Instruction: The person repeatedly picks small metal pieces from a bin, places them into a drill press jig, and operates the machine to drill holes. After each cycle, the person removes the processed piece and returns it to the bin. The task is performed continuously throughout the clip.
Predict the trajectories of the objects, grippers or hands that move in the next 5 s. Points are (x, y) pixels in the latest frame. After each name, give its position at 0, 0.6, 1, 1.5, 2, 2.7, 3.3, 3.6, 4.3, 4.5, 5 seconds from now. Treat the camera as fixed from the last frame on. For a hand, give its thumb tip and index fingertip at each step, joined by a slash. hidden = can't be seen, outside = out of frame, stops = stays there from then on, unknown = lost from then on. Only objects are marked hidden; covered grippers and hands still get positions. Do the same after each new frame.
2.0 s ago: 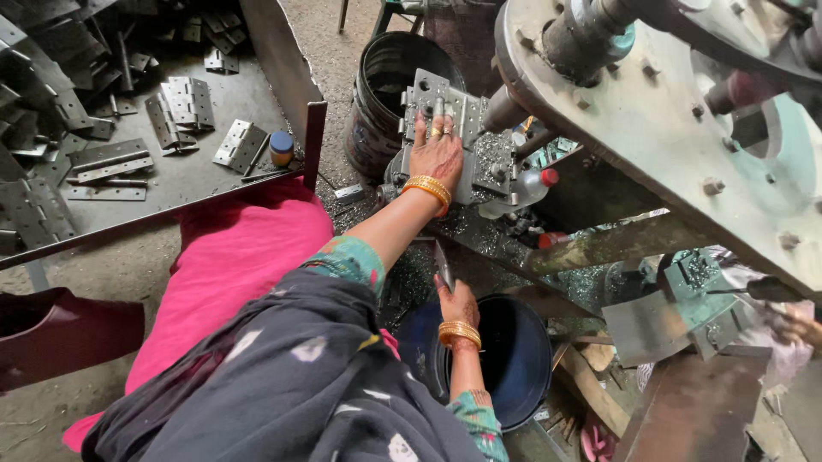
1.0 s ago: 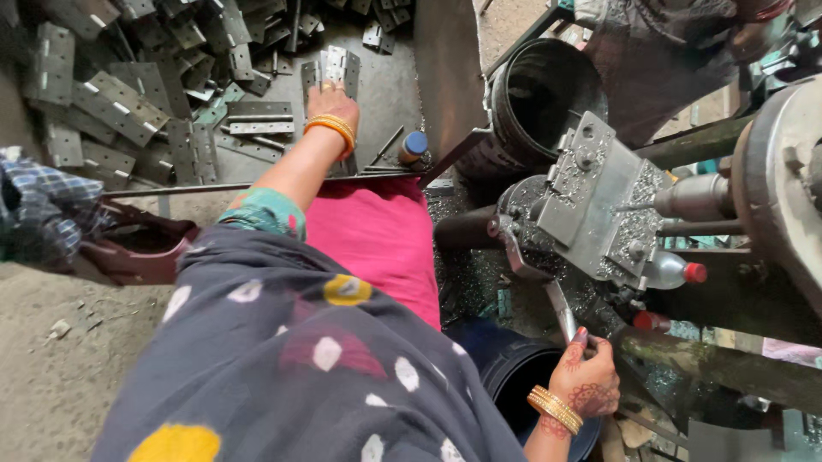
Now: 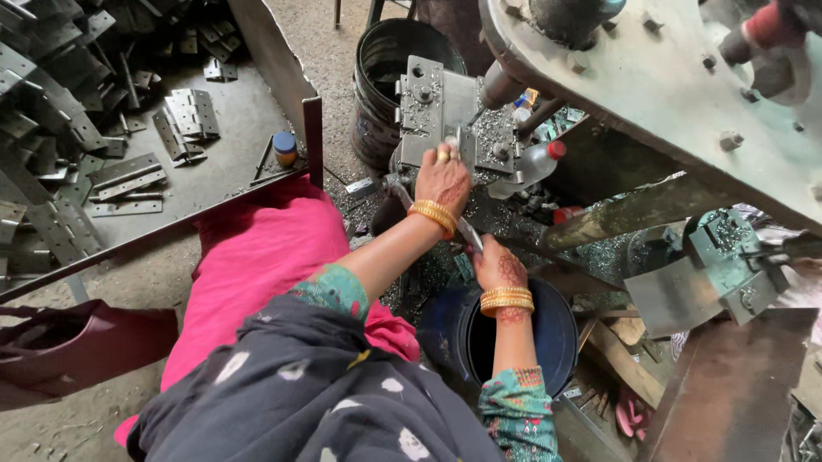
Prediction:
metal drill press lever: (469, 236) (465, 238) (460, 236) (461, 251) (466, 244) (475, 231) (456, 244) (458, 249) (455, 251) (464, 248) (497, 229)
steel hinge: (450, 144) (466, 128) (465, 114) (469, 111) (468, 94) hidden hidden hidden hidden hidden hidden
steel hinge: hidden hidden hidden hidden hidden (459, 135) (458, 126) (466, 118) (462, 101) (460, 97) hidden
left hand: (459, 174)/(452, 171) (461, 156)/(454, 157) (463, 148)/(457, 146) (461, 142)/(458, 132) (463, 139)/(460, 125) (465, 170)/(456, 168) (465, 157)/(458, 158) (466, 143)/(458, 146) (464, 139)/(458, 135) (461, 138)/(457, 129) (310, 154)/(306, 151)
right hand: (473, 248)/(484, 245) (456, 251)/(466, 267) (459, 252)/(470, 267) (457, 256)/(467, 271) (464, 255)/(476, 263) (500, 219)/(506, 226) (469, 255)/(474, 275) (467, 254)/(470, 280) (456, 255)/(466, 270) (463, 258)/(474, 269) (520, 231)/(532, 239)

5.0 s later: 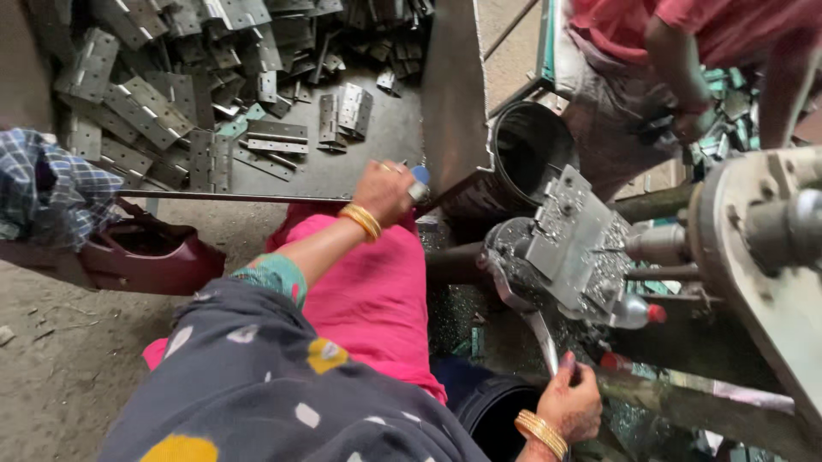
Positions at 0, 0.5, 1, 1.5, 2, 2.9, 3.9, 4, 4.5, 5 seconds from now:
metal drill press lever: (545, 341) (540, 335) (544, 332) (535, 343) (498, 337) (494, 330) (500, 340) (507, 330) (536, 335) (528, 331)
steel hinge: (355, 109) (341, 131) (345, 152) (574, 280) (585, 258) (569, 235) (597, 227) (594, 220) hidden hidden
steel hinge: (330, 121) hidden hidden hidden hidden hidden hidden hidden (565, 268) (579, 248)
steel hinge: hidden (371, 131) (362, 175) stops
steel hinge: hidden (315, 136) (325, 150) stops
left hand: (410, 191)/(407, 186) (365, 144)/(364, 136) (365, 153)/(355, 153) (551, 291)/(547, 278) (553, 269)/(540, 269) (547, 256)/(533, 251) (566, 235)/(556, 225) (558, 238)/(557, 223) (587, 273)/(578, 266) (552, 270)/(541, 267)
right hand: (568, 356)/(574, 368) (563, 347)/(564, 362) (561, 344)/(564, 355) (531, 345)/(551, 345) (493, 345)/(499, 357) (486, 341)/(487, 359) (489, 341)/(488, 358) (500, 343)/(504, 358) (533, 330)/(541, 343) (529, 343)/(541, 344)

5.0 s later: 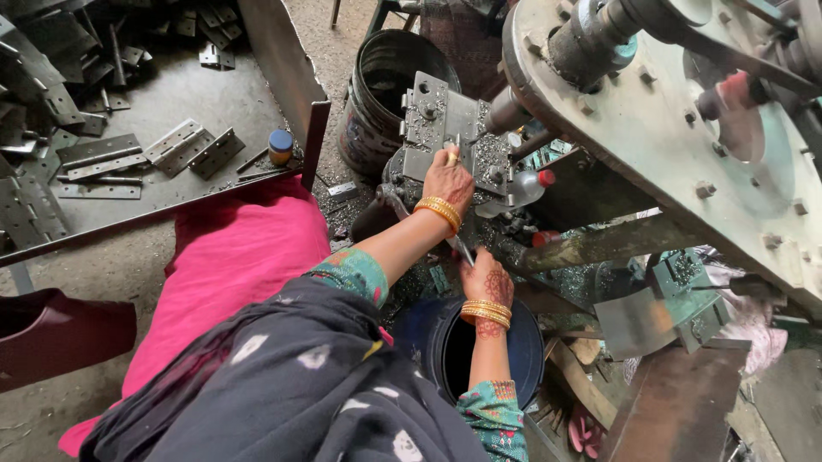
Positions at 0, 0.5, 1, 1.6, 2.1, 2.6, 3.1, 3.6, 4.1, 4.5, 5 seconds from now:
metal drill press lever: (462, 250) (453, 245) (441, 259) (444, 264) (461, 276) (447, 264) (450, 256) (441, 269) (447, 267) (447, 264) (454, 261)
steel hinge: (455, 151) (455, 138) (458, 125) (454, 113) (460, 121) (460, 121) (460, 121) (460, 121) hidden hidden hidden
steel hinge: (216, 153) (216, 153) (216, 153) (216, 153) (216, 153) (434, 157) (453, 157) (459, 145) (471, 134) (472, 121) hidden
steel hinge: (173, 141) (173, 141) (173, 141) (173, 141) (181, 157) hidden hidden hidden hidden hidden (451, 172)
left hand: (459, 187)/(450, 188) (458, 170)/(449, 173) (453, 161)/(445, 164) (459, 142)/(456, 137) (216, 163)/(210, 156) (429, 171)/(426, 166) (454, 183)/(446, 188) (459, 171)/(450, 175) (462, 160)/(456, 155) (466, 148)/(458, 142) (486, 175)/(481, 172)
right hand: (465, 260)/(478, 257) (449, 264)/(457, 282) (443, 268)/(455, 282) (438, 278)/(451, 288) (452, 291)/(461, 303) (442, 276)/(453, 288) (442, 271)/(453, 281) (441, 276)/(451, 286) (443, 279)/(452, 293) (441, 279)/(451, 289) (447, 267)/(457, 279)

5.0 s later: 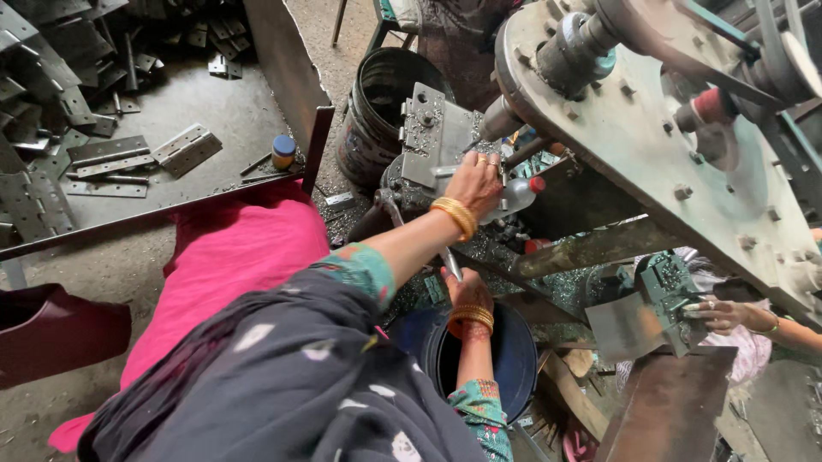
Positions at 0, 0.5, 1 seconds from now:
steel hinge: (452, 172) (450, 162) (453, 150)
left hand: (485, 178)/(480, 176) (453, 197)/(444, 198) (456, 187)/(445, 191)

